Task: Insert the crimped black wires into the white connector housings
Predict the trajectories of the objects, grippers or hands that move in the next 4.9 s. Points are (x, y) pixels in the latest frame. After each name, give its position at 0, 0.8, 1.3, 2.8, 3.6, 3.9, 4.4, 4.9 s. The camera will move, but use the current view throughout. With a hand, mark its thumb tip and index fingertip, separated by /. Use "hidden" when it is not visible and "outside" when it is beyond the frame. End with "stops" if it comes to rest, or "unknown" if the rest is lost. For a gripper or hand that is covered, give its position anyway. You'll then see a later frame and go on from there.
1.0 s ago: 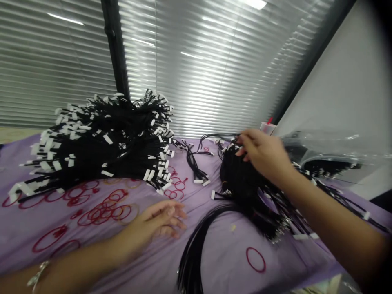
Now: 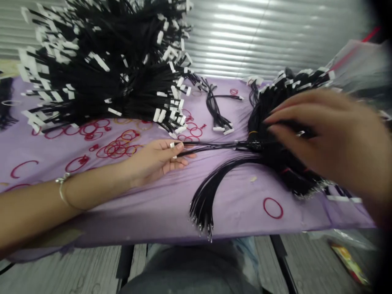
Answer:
black wire harness with white connectors: (233, 145) (245, 152) (199, 151) (199, 157) stops
crimped black wires: hidden (206, 181) (209, 156) (208, 160) (207, 163) stops
left hand: (186, 147)/(192, 149) (195, 163)/(197, 163) (191, 158)/(194, 158) (194, 165)/(197, 164) stops
right hand: (272, 133)/(265, 124) (199, 185)/(195, 190) (207, 159)/(211, 167) (208, 161)/(215, 171) (207, 165)/(215, 174) (204, 165)/(209, 174) stops

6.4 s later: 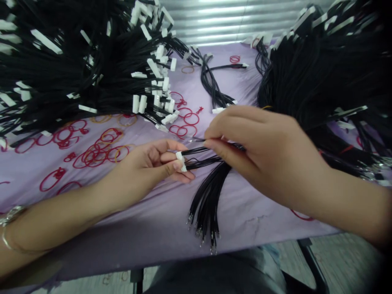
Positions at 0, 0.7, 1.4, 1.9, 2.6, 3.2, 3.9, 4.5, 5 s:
black wire harness with white connectors: (200, 155) (194, 159) (193, 161) (191, 161) (193, 162) (193, 157) stops
crimped black wires: (211, 141) (208, 160) (206, 159) (205, 162) (206, 161) (205, 158) (215, 146) (213, 147) (211, 163)
left hand: (188, 162)/(190, 153) (191, 167)/(190, 161) (189, 167)/(189, 163) (189, 168)/(188, 163) (192, 171)/(189, 166) (187, 162)/(191, 160) (188, 164)/(190, 158) (187, 165)/(189, 157) (185, 163)/(187, 154)
right hand: (208, 141)/(209, 148) (202, 165)/(209, 174) (202, 163)/(211, 174) (198, 164)/(211, 177) (203, 166)/(209, 176) (201, 161)/(201, 165) (207, 151)/(209, 156) (206, 150)/(206, 155) (211, 160)/(210, 168)

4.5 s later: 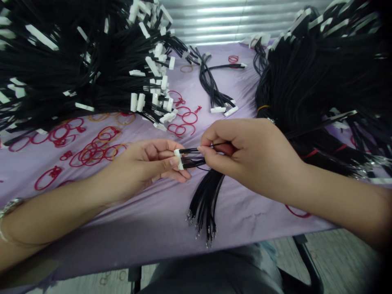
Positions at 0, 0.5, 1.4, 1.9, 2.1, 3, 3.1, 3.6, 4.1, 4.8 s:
black wire harness with white connectors: (194, 155) (193, 154) (245, 144) (193, 154) (190, 159) (192, 160) (192, 160) (191, 161) (191, 162) (266, 139)
crimped black wires: (211, 145) (209, 161) hidden hidden hidden hidden hidden hidden hidden hidden
crimped black wires: hidden hidden (197, 197) (206, 167) (206, 150) (207, 153) (207, 154) (207, 156) (205, 157) (203, 158)
left hand: (185, 163)/(187, 155) (183, 161)/(186, 153) (182, 156)/(182, 145) (186, 161)/(184, 153) (186, 161)/(187, 157) (189, 164)/(187, 159) (188, 164)/(187, 159) (187, 164)/(188, 160) (189, 165)/(190, 163) (187, 167)/(188, 164)
right hand: (204, 148)/(205, 154) (209, 159)/(208, 166) (200, 192)/(199, 198) (207, 167)/(213, 180) (202, 157)/(208, 167) (203, 159)/(207, 168) (202, 160)/(206, 168) (203, 161)/(208, 170) (200, 161)/(202, 170) (196, 163)/(200, 171)

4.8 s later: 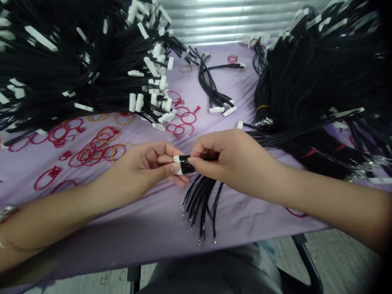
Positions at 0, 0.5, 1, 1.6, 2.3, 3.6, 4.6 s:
black wire harness with white connectors: (263, 139) (265, 140) (281, 135) (259, 136) (263, 146) (263, 132) (258, 139)
crimped black wires: hidden hidden hidden (197, 194) (194, 204) (202, 159) (196, 163)
left hand: (185, 167)/(186, 164) (187, 169)/(188, 165) (185, 157)/(186, 141) (172, 138)/(173, 136) (181, 153)/(186, 158) (186, 161)/(182, 162) (185, 164)/(185, 166)
right hand: (194, 162)/(198, 171) (190, 162)/(192, 173) (199, 152)/(196, 149) (197, 186)/(202, 187) (200, 202)/(199, 209) (201, 160)/(207, 172) (189, 162)/(194, 170)

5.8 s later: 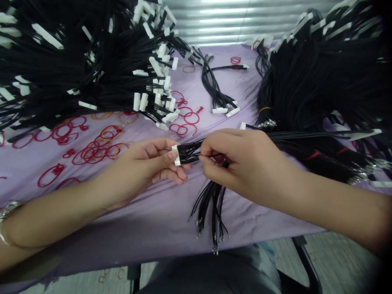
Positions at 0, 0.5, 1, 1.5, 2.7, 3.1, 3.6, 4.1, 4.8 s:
black wire harness with white connectors: (276, 137) (272, 139) (279, 137) (276, 137) (272, 142) (292, 136) (286, 136) (283, 136) (281, 135)
crimped black wires: (208, 156) (202, 161) (206, 155) (206, 158) hidden hidden hidden hidden hidden
crimped black wires: hidden hidden hidden hidden (201, 195) (208, 153) (209, 154) stops
left hand: (187, 156)/(186, 157) (190, 159)/(186, 161) (189, 158)/(188, 158) (189, 158)/(188, 158) (185, 154)/(184, 155) (192, 159)/(189, 160) (192, 159)/(192, 165) (190, 160)/(187, 163) (188, 161)/(187, 163)
right hand: (204, 159)/(205, 163) (197, 161)/(198, 167) (202, 157)/(201, 161) (201, 155)/(200, 160) (204, 188)/(206, 195) (204, 159)/(210, 168) (206, 159)/(212, 168) stops

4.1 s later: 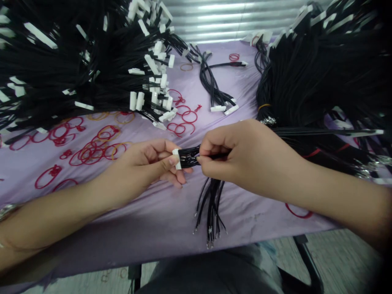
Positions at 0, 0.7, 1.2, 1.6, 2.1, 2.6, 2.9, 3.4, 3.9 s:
black wire harness with white connectors: (282, 133) (280, 132) (282, 131) (282, 131) (277, 133) (277, 133) (275, 133) (188, 154) (277, 132)
crimped black wires: (207, 157) (207, 156) (207, 156) (206, 158) (203, 157) (201, 160) (201, 156) (196, 147) (201, 153)
right hand: (204, 160)/(209, 169) (203, 161)/(209, 170) (204, 160)/(208, 170) (203, 161)/(206, 169) (196, 160)/(203, 171) (197, 161)/(200, 170) (195, 159)/(200, 171) (205, 148)/(197, 154) (195, 153)/(197, 162)

